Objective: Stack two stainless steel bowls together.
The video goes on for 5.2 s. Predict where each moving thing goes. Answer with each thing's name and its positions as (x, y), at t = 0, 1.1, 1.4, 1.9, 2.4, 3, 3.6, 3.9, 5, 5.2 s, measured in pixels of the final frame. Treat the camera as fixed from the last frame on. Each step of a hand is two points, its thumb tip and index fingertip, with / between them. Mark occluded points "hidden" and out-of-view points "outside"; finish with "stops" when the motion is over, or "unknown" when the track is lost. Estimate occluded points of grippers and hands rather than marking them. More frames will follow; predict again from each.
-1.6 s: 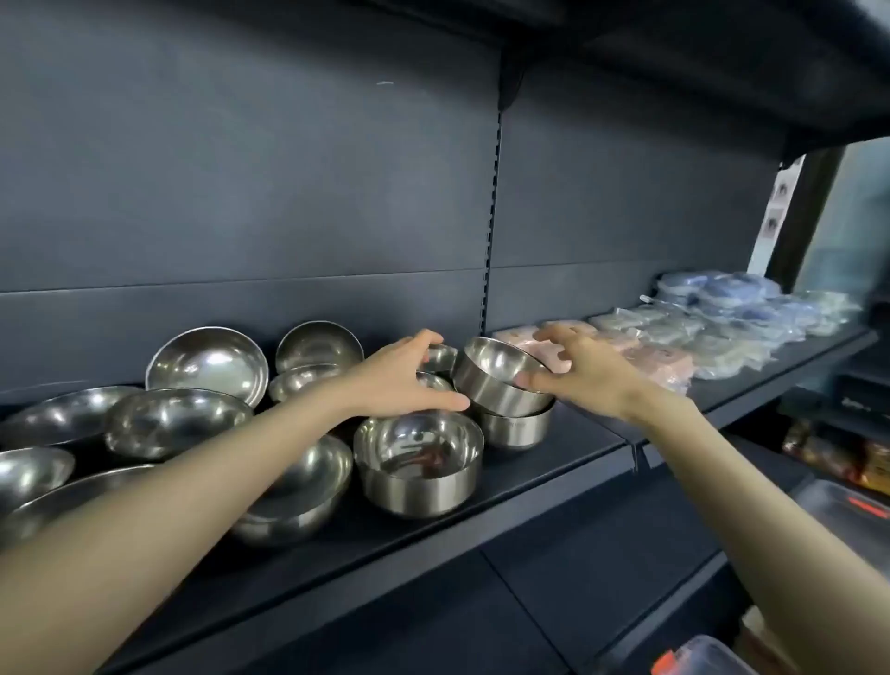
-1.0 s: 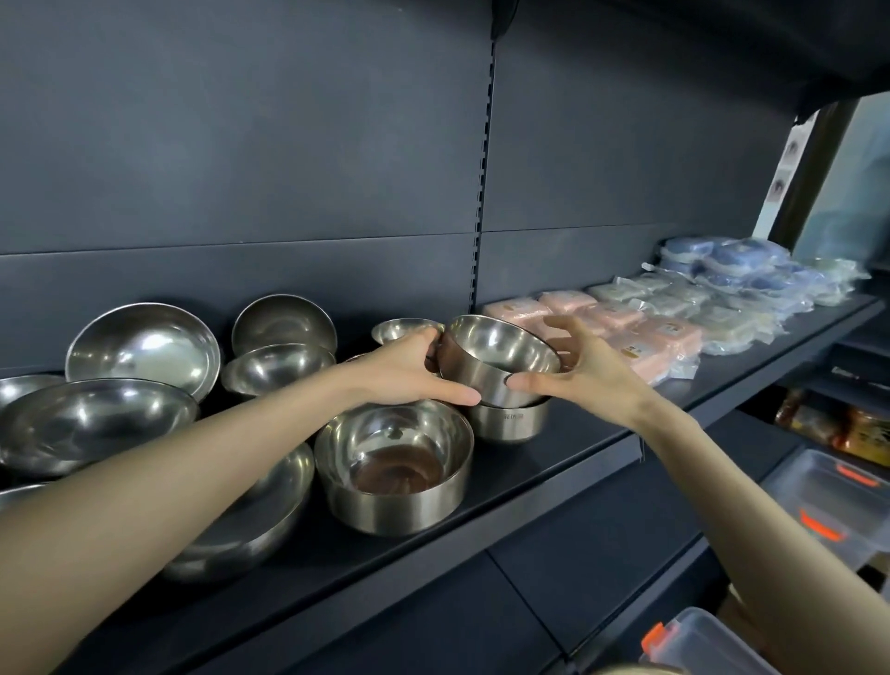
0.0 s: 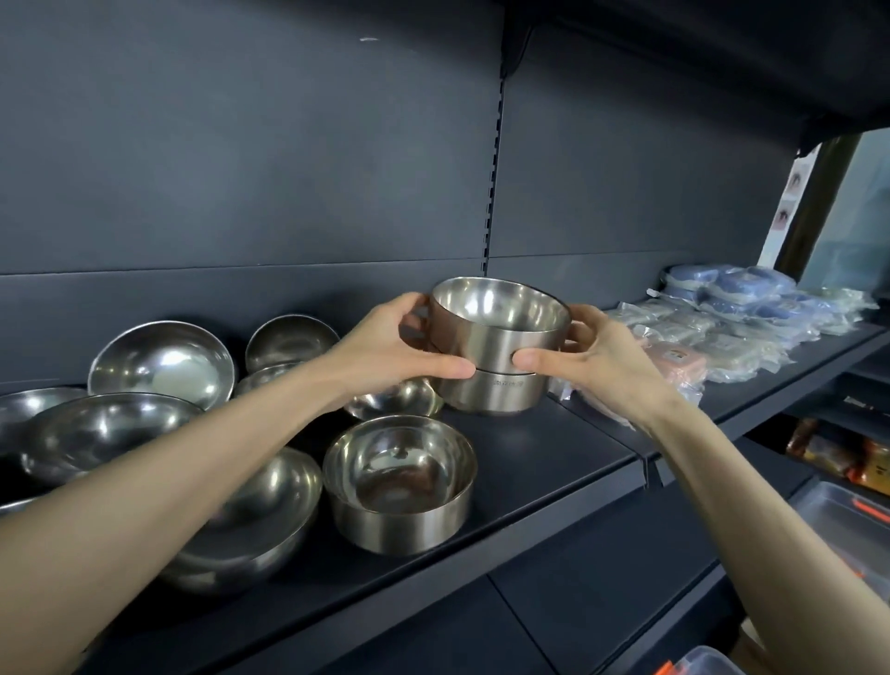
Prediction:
straight-sided steel bowl: (498, 324) (404, 404) (404, 405) (430, 400) (450, 392) (269, 285) hidden hidden hidden hidden
straight-sided steel bowl with logo: (491, 390) (398, 487) (398, 491) (427, 481) (450, 470) (260, 421) hidden hidden hidden hidden
straight-sided steel bowl: (400, 483) (400, 483) (400, 483) (432, 501) (446, 492) (316, 439) hidden hidden outside outside
left hand: (472, 372)/(455, 315) (373, 490)/(349, 405) (377, 496)/(349, 407) (397, 508)/(367, 396) (427, 498)/(401, 413) (219, 453)/(175, 322) unknown
right hand: (517, 367)/(533, 312) (424, 457)/(439, 391) (430, 459)/(442, 383) (467, 470)/(471, 391) (490, 468)/(487, 387) (330, 415)/(353, 284) unknown

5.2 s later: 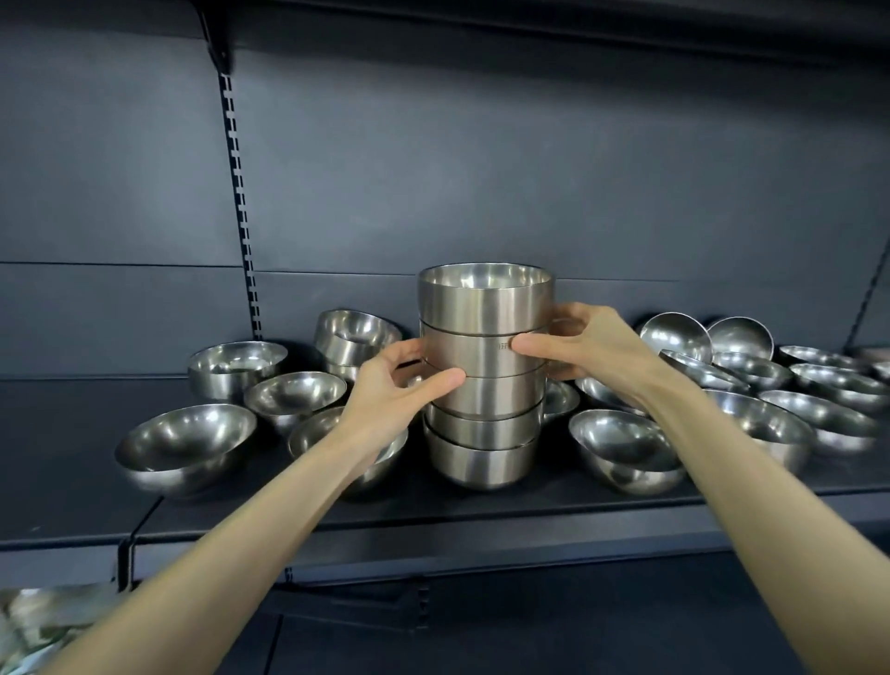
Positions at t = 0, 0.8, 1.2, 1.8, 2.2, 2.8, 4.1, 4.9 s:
straight-sided steel bowl: (485, 298) (493, 294) (493, 295) (492, 298) (492, 299) (492, 297) outside outside
straight-sided steel bowl with logo: (484, 355) (490, 346) (489, 347) (489, 350) (489, 350) (489, 349) outside outside
straight-sided steel bowl: (484, 397) (487, 388) (487, 391) (486, 393) (486, 391) (486, 391) (878, 333) outside
straight-sided steel bowl: (483, 431) (484, 429) (484, 430) (485, 431) (484, 429) (483, 429) (841, 378) outside
straight-sided steel bowl: (481, 466) (481, 466) (481, 466) (481, 466) (483, 465) (481, 466) (835, 422) outside
left hand: (463, 371)/(435, 338) (470, 366)/(460, 343) (475, 387)/(443, 335) (467, 390)/(450, 340) (472, 415)/(443, 346) (465, 408)/(439, 341) (879, 356)/(779, 287) outside
right hand: (514, 346)/(519, 318) (521, 342)/(521, 316) (522, 378)/(529, 310) (520, 381)/(529, 312) (522, 382)/(529, 334) (510, 387)/(535, 342) outside outside

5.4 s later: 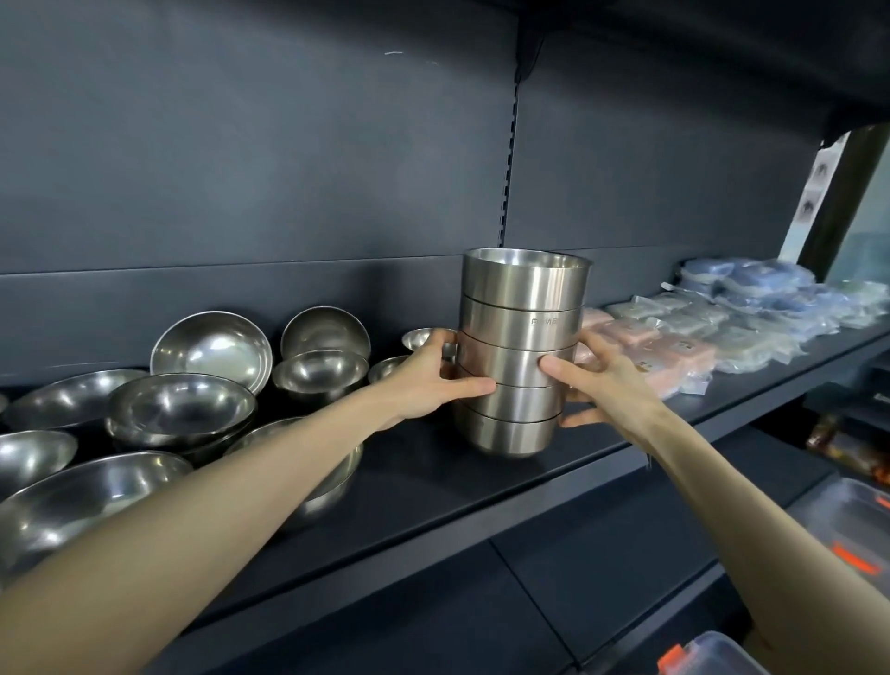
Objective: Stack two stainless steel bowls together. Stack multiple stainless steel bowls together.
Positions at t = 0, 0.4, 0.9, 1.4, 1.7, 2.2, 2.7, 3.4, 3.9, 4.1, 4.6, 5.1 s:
straight-sided steel bowl: (81, 508) (81, 508) (81, 508) (81, 508) (81, 508) (81, 508) (76, 555) outside outside hidden outside outside
left hand: (488, 387)/(467, 345) (491, 386)/(474, 351) (446, 383)/(432, 336) outside/(32, 388) outside outside outside outside unknown
right hand: (540, 365)/(547, 334) (541, 360)/(551, 323) (553, 385)/(578, 329) (219, 513)/(273, 388) outside/(23, 473) outside/(49, 478) outside/(111, 452) outside unknown

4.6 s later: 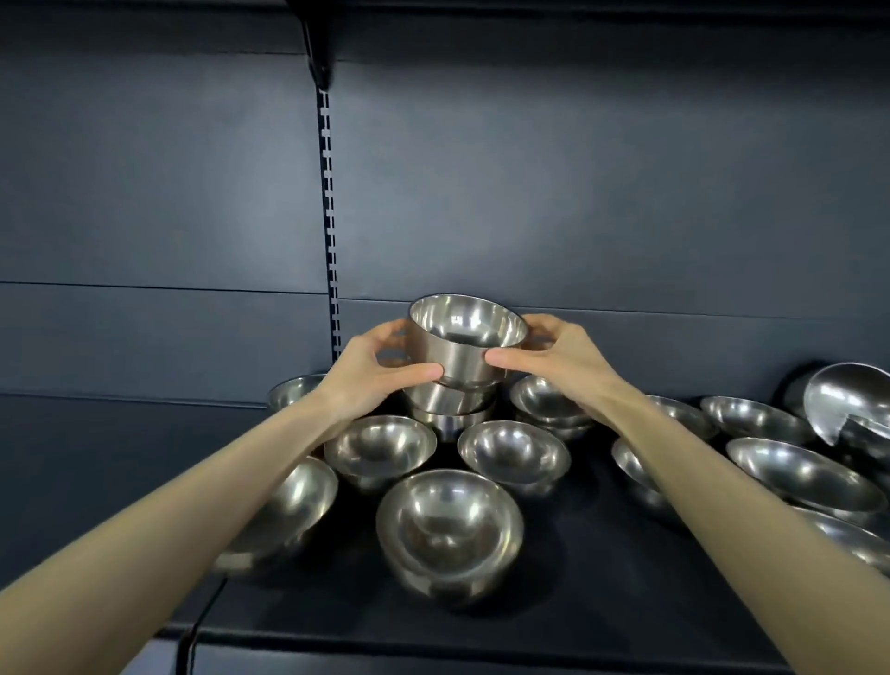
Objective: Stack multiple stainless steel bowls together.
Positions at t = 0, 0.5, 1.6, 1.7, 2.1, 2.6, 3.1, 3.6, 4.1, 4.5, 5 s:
straight-sided steel bowl: (466, 340) (457, 352) (451, 354) (451, 354) (449, 337) (339, 302) (298, 317) (303, 323) (308, 320) (323, 265) (534, 296)
straight-sided steel bowl: (448, 397) (448, 397) (450, 400) (450, 400) (450, 385) (339, 355) (297, 365) (303, 370) (308, 366) (322, 320) (525, 379)
straight-sided steel bowl: (451, 423) (451, 423) (450, 426) (450, 426) (450, 412) (340, 385) (297, 396) (304, 401) (308, 398) (321, 357) (518, 438)
straight-sided steel bowl: (295, 394) (295, 394) (295, 394) (295, 394) (295, 394) (295, 394) (295, 394) (295, 394) (304, 428) (318, 390) (513, 492)
left hand: (441, 370)/(428, 326) (435, 379)/(419, 349) (433, 401)/(412, 356) (433, 402)/(414, 356) (428, 388)/(411, 337) (321, 355)/(314, 299) (268, 362)/(279, 318) (269, 382)/(285, 341) (266, 392)/(285, 343) (275, 351)/(301, 294) (478, 448)/(453, 339)
right hand: (485, 358)/(499, 326) (475, 367)/(485, 349) (466, 373)/(481, 345) (466, 375)/(480, 345) (464, 361)/(483, 321) (350, 331)/(379, 299) (298, 341)/(348, 309) (296, 355)/(360, 319) (298, 369)/(371, 330) (320, 326)/(377, 289) (557, 398)/(589, 323)

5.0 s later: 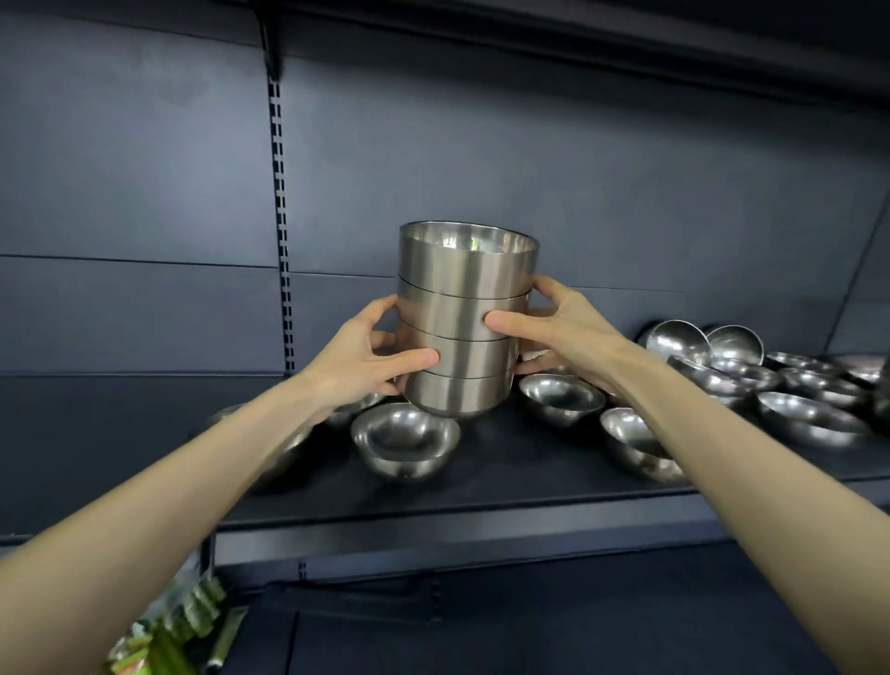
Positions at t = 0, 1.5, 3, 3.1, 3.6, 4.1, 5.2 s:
straight-sided steel bowl: (467, 259) (870, 273) (734, 255) (729, 256) (742, 250) (779, 258) (764, 335)
straight-sided steel bowl: (462, 316) (867, 321) (732, 290) (727, 290) (738, 285) (781, 301) (770, 380)
straight-sided steel bowl: (458, 358) (847, 355) (721, 314) (716, 314) (727, 309) (767, 331) (754, 413)
straight-sided steel bowl: (455, 395) (870, 383) (732, 331) (726, 331) (736, 328) (785, 358) (771, 445)
left hand: (435, 357)/(409, 293) (857, 349)/(809, 304) (734, 307)/(701, 277) (729, 306)/(692, 277) (739, 303)/(697, 272) (793, 327)/(741, 292) (782, 415)/(705, 370)
right hand: (483, 323)/(502, 281) outside (769, 291)/(751, 268) (764, 291)/(747, 268) (781, 287)/(762, 264) (839, 305)/(797, 274) (847, 385)/(794, 352)

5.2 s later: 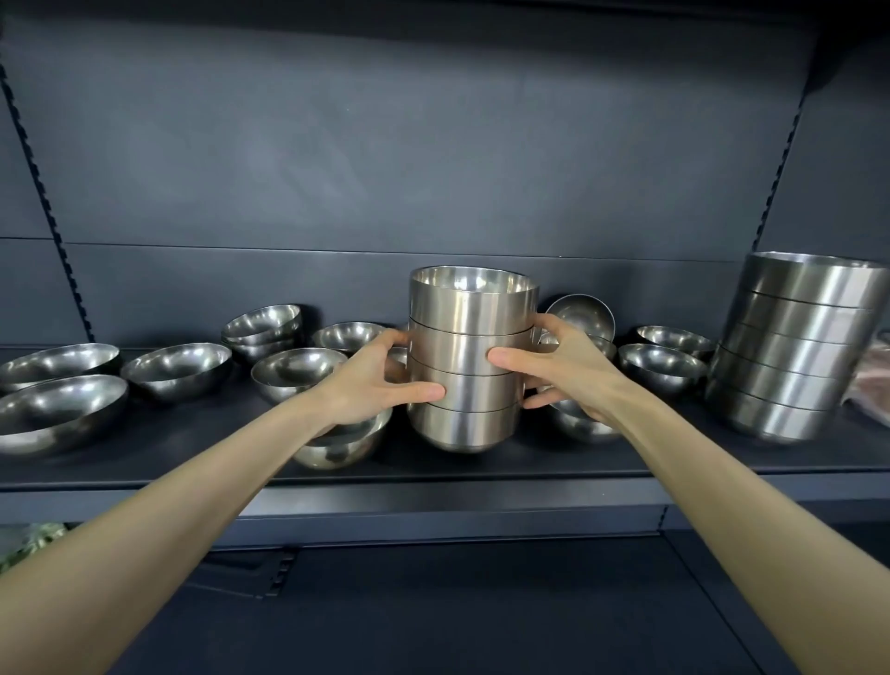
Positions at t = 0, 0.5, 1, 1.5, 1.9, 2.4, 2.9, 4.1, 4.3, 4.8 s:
straight-sided steel bowl: (473, 299) (460, 311) (461, 310) (460, 308) (460, 308) (460, 308) (460, 308) hidden hidden hidden
rounded steel bowl: (53, 415) (53, 415) (53, 415) (53, 415) (53, 415) (53, 415) (53, 415) outside (24, 337) (52, 350)
left hand: (445, 395)/(421, 342) (434, 402)/(411, 349) (426, 400)/(413, 352) (369, 388)/(366, 324) (78, 544)/(99, 416) outside outside outside outside outside/(18, 343)
right hand: (494, 358)/(506, 320) (475, 368)/(500, 320) (473, 366)/(495, 327) (488, 390)/(500, 311) (265, 503)/(283, 402) outside (10, 457)/(71, 396) outside/(7, 326) (0, 359)/(29, 332) (26, 374)/(72, 344)

